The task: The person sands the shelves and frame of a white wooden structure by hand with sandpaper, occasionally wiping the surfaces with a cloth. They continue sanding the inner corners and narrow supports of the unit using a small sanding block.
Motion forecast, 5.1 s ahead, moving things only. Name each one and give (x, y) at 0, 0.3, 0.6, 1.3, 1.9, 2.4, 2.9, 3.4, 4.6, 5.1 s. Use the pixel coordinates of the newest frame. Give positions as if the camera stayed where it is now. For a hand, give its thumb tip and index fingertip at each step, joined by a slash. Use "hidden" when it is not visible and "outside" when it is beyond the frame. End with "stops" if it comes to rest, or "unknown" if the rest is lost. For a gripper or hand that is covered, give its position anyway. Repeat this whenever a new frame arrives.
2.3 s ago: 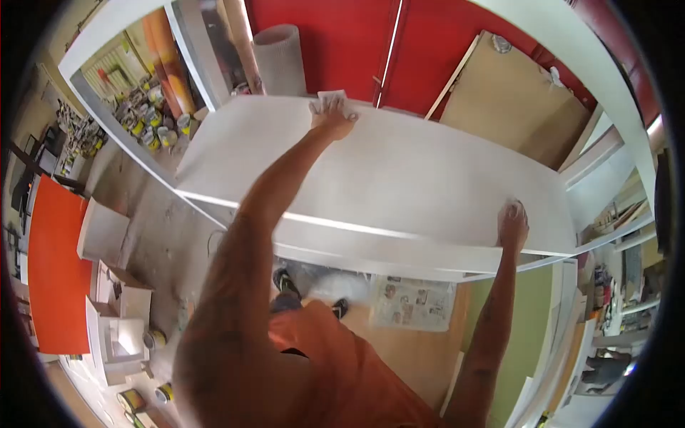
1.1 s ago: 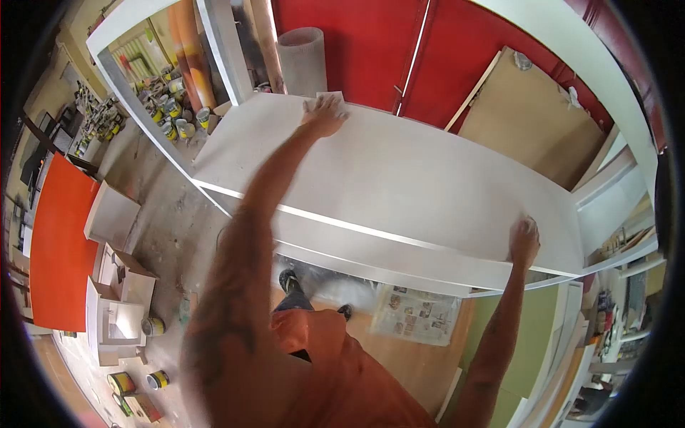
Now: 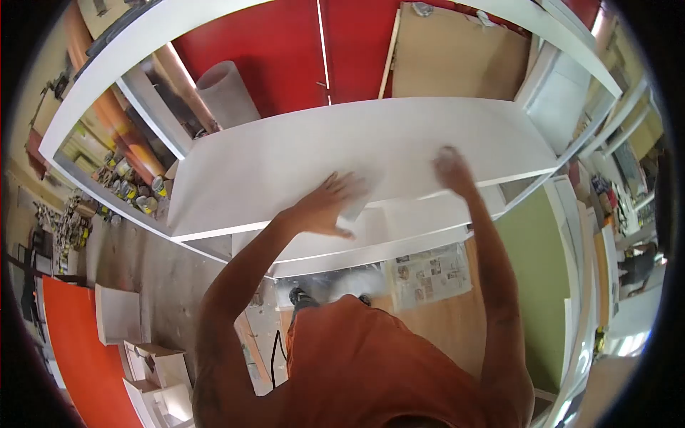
sanding block with pale sandpaper: (356, 197) (332, 231) (329, 190) (284, 117) (269, 120) (251, 128) (224, 174) (216, 210) (209, 219) (209, 195)
left hand: (356, 225)/(366, 188) (318, 237)/(326, 225) (281, 211)/(277, 188) (209, 211)/(208, 189) (207, 207)/(205, 188) (203, 206)/(201, 189) (200, 204)/(197, 189) (198, 203)/(195, 189) (193, 198)/(187, 184) (188, 205)/(181, 185)
right hand: (435, 168)/(439, 161) (357, 248)/(354, 215) (328, 202)/(336, 190) (265, 119)/(279, 102) (256, 123)/(267, 111) (241, 142)/(243, 122) (220, 186)/(218, 163) (214, 224)/(212, 198) (210, 232)/(204, 206) (206, 205)/(206, 179)

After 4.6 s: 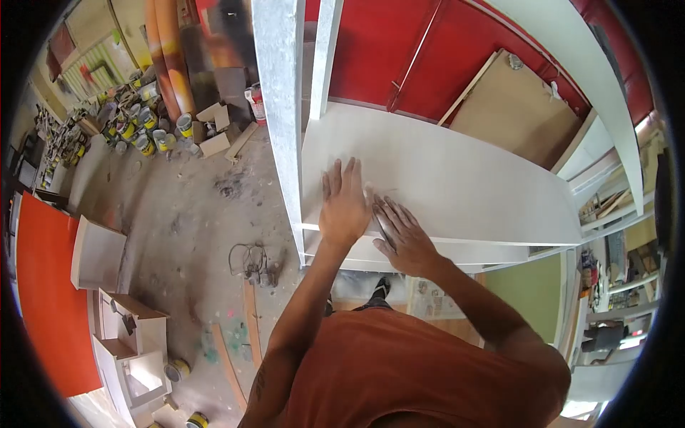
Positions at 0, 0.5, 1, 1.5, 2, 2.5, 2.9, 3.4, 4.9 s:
sanding block with pale sandpaper: (382, 216) (364, 182) (388, 118) (390, 120) (405, 184) (425, 209) (428, 143) (446, 130) (470, 218)
left hand: (369, 185)/(356, 161) (354, 189)/(351, 159) (358, 196)/(358, 171) (366, 197)/(365, 174) (378, 203)/(378, 181) (371, 230)/(367, 198) (420, 244)/(428, 214) (431, 227)/(431, 198) (396, 166)/(381, 145)
right hand: (377, 232)/(377, 198) (357, 191)/(364, 161) (364, 124)/(377, 108) (377, 129)/(382, 108) (396, 198)/(393, 168) (423, 235)/(422, 202) (418, 149)/(419, 134) (434, 133)/(438, 120) (470, 240)/(460, 215)

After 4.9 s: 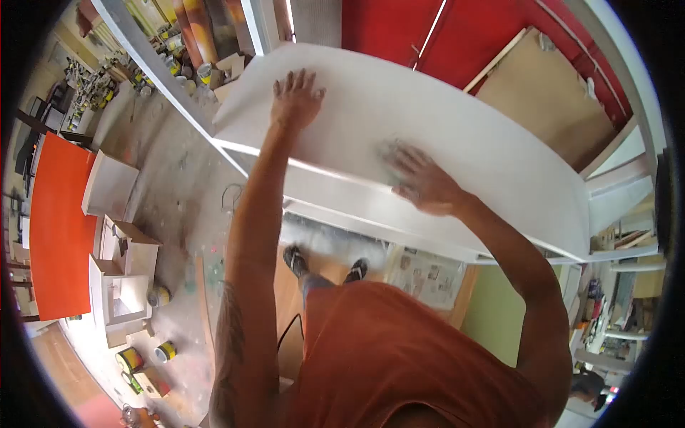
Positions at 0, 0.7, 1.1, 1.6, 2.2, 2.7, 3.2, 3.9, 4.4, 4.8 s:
sanding block with pale sandpaper: (398, 163) (420, 117) (416, 165) (451, 90) (442, 85) (421, 104) (401, 187) (462, 149) (457, 179) (478, 98)
left hand: (323, 97)/(313, 77) (335, 105)/(330, 82) (370, 198)/(379, 189) (387, 161)/(392, 137) (417, 194)/(431, 174) (351, 141)/(345, 115) (334, 260)/(338, 255) (392, 119)/(389, 93) (330, 114)/(340, 92) (405, 151)/(425, 136)
right hand: (394, 190)/(385, 157) (412, 131)/(414, 103) (412, 185)/(410, 150) (434, 93)/(442, 79) (423, 90)/(428, 77) (411, 114)/(413, 89) (402, 213)/(397, 175) (453, 165)/(455, 136) (445, 210)/(449, 173) (464, 92)/(477, 87)

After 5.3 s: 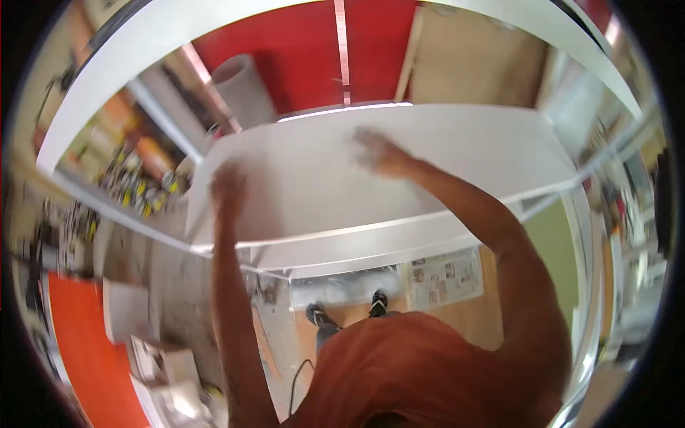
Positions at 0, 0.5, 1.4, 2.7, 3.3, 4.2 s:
sanding block with pale sandpaper: (369, 149) (291, 230) (243, 209) (214, 141) (219, 133) (217, 133)
left hand: (242, 181)/(234, 166) (219, 190)/(204, 180) (217, 232)/(231, 197) (223, 151)/(226, 136) (225, 144)/(227, 127) (224, 142)/(224, 125)
right hand: (354, 166)/(348, 139) (299, 257)/(280, 229) (252, 185)/(257, 188) (365, 108)/(371, 104) stops

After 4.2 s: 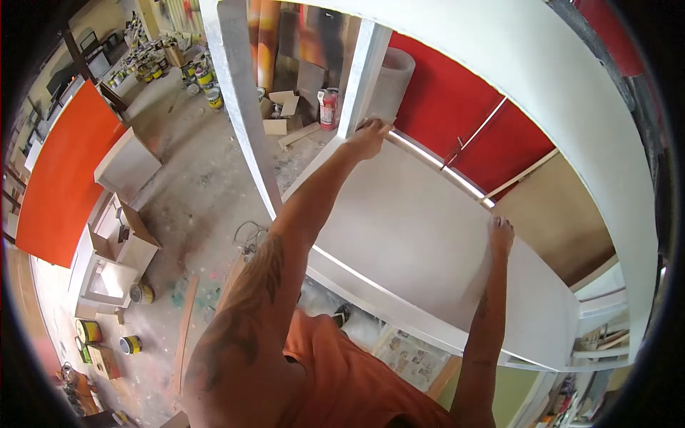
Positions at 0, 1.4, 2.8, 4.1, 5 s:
sanding block with pale sandpaper: (376, 126) (370, 132) (376, 126) (363, 146) (369, 160)
left hand: (375, 140)/(388, 126) (377, 149)/(382, 138) (384, 138)/(382, 136) (362, 169)/(370, 154) (380, 182)/(378, 155)

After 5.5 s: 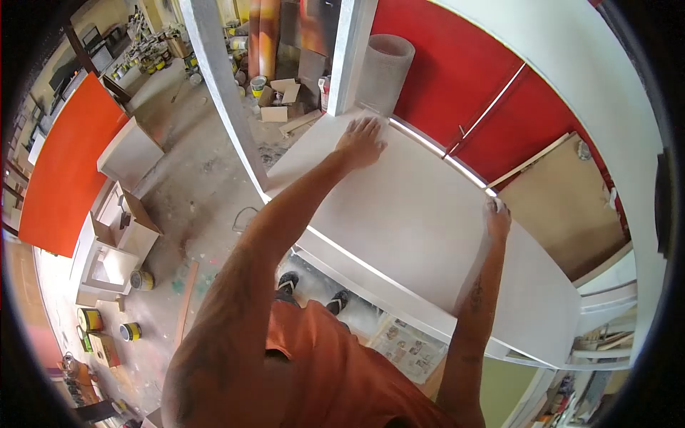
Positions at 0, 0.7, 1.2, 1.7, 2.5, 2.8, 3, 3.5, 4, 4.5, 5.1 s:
sanding block with pale sandpaper: (369, 125) (363, 111) (362, 113) (364, 115) (401, 161) (362, 137) (337, 159) (340, 164) (361, 127) (320, 154) (308, 180)
left hand: (383, 143)/(378, 122) (379, 119)/(370, 105) (375, 134)/(370, 123) (377, 133)/(375, 116) (413, 181)/(408, 154) (381, 159)/(370, 130) (350, 193)/(343, 156) (356, 197)/(348, 160) (377, 159)/(367, 126) (329, 178)/(329, 152) (315, 233)/(303, 195)

